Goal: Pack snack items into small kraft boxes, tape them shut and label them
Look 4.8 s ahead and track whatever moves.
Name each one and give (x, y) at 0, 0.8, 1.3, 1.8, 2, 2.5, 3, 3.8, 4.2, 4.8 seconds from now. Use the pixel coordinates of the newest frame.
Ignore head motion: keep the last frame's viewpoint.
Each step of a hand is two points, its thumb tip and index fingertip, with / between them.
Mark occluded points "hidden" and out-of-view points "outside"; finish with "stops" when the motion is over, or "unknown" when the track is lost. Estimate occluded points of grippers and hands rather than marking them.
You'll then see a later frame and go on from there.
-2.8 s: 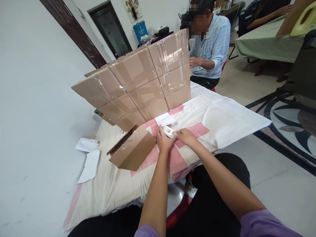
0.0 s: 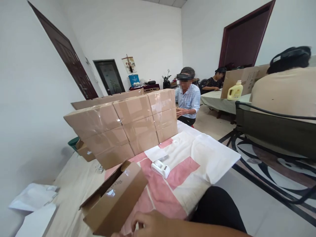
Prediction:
small kraft cardboard box: (114, 197) (114, 197) (114, 197) (123, 204) (121, 215) (123, 210) (123, 207) (124, 211) (127, 209) (130, 207)
right hand: outside (138, 231)/(130, 219) (147, 184)/(146, 165) (144, 196)/(144, 166) (145, 216)/(139, 177) (142, 203)/(137, 184) (142, 205)/(136, 188) (142, 203)/(135, 184) (142, 203)/(135, 183) (168, 149)/(163, 151)

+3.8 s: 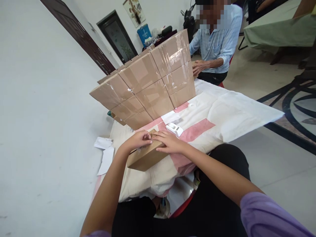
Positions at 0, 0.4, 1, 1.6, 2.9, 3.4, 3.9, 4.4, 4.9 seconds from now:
small kraft cardboard box: (146, 153) (148, 153) (151, 152) (151, 151) (138, 144) stops
sheet of sticker labels: (170, 117) (170, 117) (170, 117) (170, 116) (184, 127) (182, 127) (181, 129) (181, 127) (184, 119)
left hand: (153, 142)/(150, 140) (150, 137)/(149, 134) (151, 136)/(148, 136) (152, 140)/(148, 133) (182, 119)/(183, 108) (181, 116)/(182, 112) (180, 116)/(182, 114) (181, 114)/(183, 113) (180, 115)/(181, 117)
right hand: (156, 151)/(150, 139) (156, 151)/(150, 139) (180, 113)/(176, 115) (177, 114)/(178, 108) (184, 108)/(186, 114) (184, 109)/(184, 116) (181, 110)/(182, 117) (183, 108)/(185, 116) (196, 103)/(197, 113)

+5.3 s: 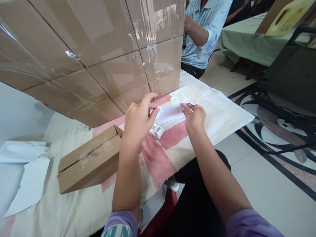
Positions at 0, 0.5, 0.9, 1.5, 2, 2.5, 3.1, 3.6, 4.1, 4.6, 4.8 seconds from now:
small kraft cardboard box: (92, 160) (92, 160) (92, 160) (92, 160) (92, 160) (92, 160) (92, 160) (92, 160) (92, 160) (105, 160) (103, 161)
sheet of sticker labels: (171, 115) (169, 98) (164, 104) (159, 109) (158, 113) (156, 111) stops
small white sticker label: (160, 109) (148, 104) (143, 102) (135, 102) (139, 103) (133, 102) (149, 115) (156, 116) (158, 124) (136, 149) (132, 150)
left hand: (155, 109)/(157, 98) (146, 105)/(142, 90) (141, 102)/(136, 91) (137, 101)/(131, 89) (143, 102)/(136, 90) (136, 101)/(129, 89) (141, 116)/(149, 103) (150, 118)/(156, 105) (160, 125)/(158, 113) (108, 139)/(110, 137) (108, 142)/(110, 139)
right hand: (195, 105)/(196, 106) (181, 108)/(181, 108) (173, 115)/(174, 115) (168, 117)/(170, 117) (164, 118)/(168, 120) (166, 117)/(169, 120) (156, 112)/(154, 112) (158, 120)/(158, 116) (160, 124)/(157, 126) (136, 154)/(136, 152) (132, 152)/(134, 150)

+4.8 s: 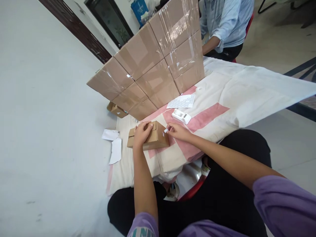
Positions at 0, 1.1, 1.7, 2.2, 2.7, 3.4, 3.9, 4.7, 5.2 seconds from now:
small kraft cardboard box: (150, 136) (151, 137) (151, 137) (150, 137) (145, 140) (146, 140) (145, 140) (219, 61) (187, 70)
small white sticker label: (166, 131) (165, 135) (165, 135) (165, 134) (163, 135) (185, 77) stops
left hand: (151, 125)/(152, 124) (152, 125)/(152, 124) (153, 126)/(152, 124) (153, 126)/(152, 125) (153, 126)/(153, 126) (153, 126)/(152, 125) (142, 132)/(144, 130) unknown
right hand: (166, 132)/(167, 132) (163, 137)/(166, 136) (162, 136)/(165, 136) (162, 136)/(165, 136) (163, 137)/(164, 135) (169, 132)/(167, 128) (165, 152)/(153, 123) (221, 71)/(243, 52) (163, 100)/(161, 90)

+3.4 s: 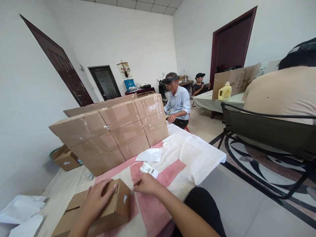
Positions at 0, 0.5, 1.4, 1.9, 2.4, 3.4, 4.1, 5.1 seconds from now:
small kraft cardboard box: (99, 209) (97, 211) (176, 128) (173, 127) stops
green snack canister: hidden hidden hidden (52, 156) (52, 156) (59, 157) (53, 165) (65, 181)
small kraft cardboard box: hidden hidden hidden (66, 151) (66, 151) (66, 151) (66, 151) (41, 158)
left hand: (114, 184)/(113, 182) (96, 196)/(99, 191) unknown
right hand: (132, 192)/(131, 186) (121, 230)/(115, 181) (177, 134)/(186, 126) (133, 151)/(132, 142) (42, 185)/(43, 176) (32, 165)/(45, 156) (42, 178)/(42, 167) (29, 165)/(41, 165)

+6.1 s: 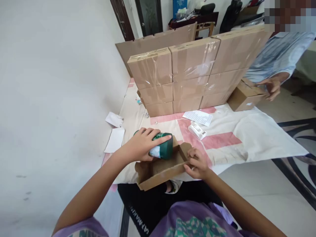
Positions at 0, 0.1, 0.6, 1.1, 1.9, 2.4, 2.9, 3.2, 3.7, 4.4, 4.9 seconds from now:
green snack canister: (157, 145) (161, 149) (167, 169) (167, 159) (164, 158) (162, 150) hidden hidden hidden (161, 137) (161, 137)
small kraft cardboard box: (163, 166) (163, 167) (167, 168) (167, 160) (164, 157) (162, 156) (163, 154) (164, 153) (164, 148) (162, 141) (162, 141)
left hand: (153, 156)/(171, 139) (158, 159)/(174, 140) (169, 183)/(175, 148) (168, 172)/(180, 150) (137, 168)/(144, 162) (143, 160)/(139, 145) (155, 160)/(156, 152) (164, 171)/(160, 150) (160, 158)/(160, 145) (205, 160)/(206, 149) (205, 136)/(196, 124)
right hand: (186, 164)/(191, 168) (185, 163)/(190, 166) (190, 178)/(189, 177) (185, 178)/(184, 178) (182, 175)/(177, 165) (183, 155)/(184, 141) (184, 155)/(177, 152) (183, 154)/(176, 151) (197, 135)/(195, 133) (203, 123)/(202, 130) (203, 125)/(204, 132)

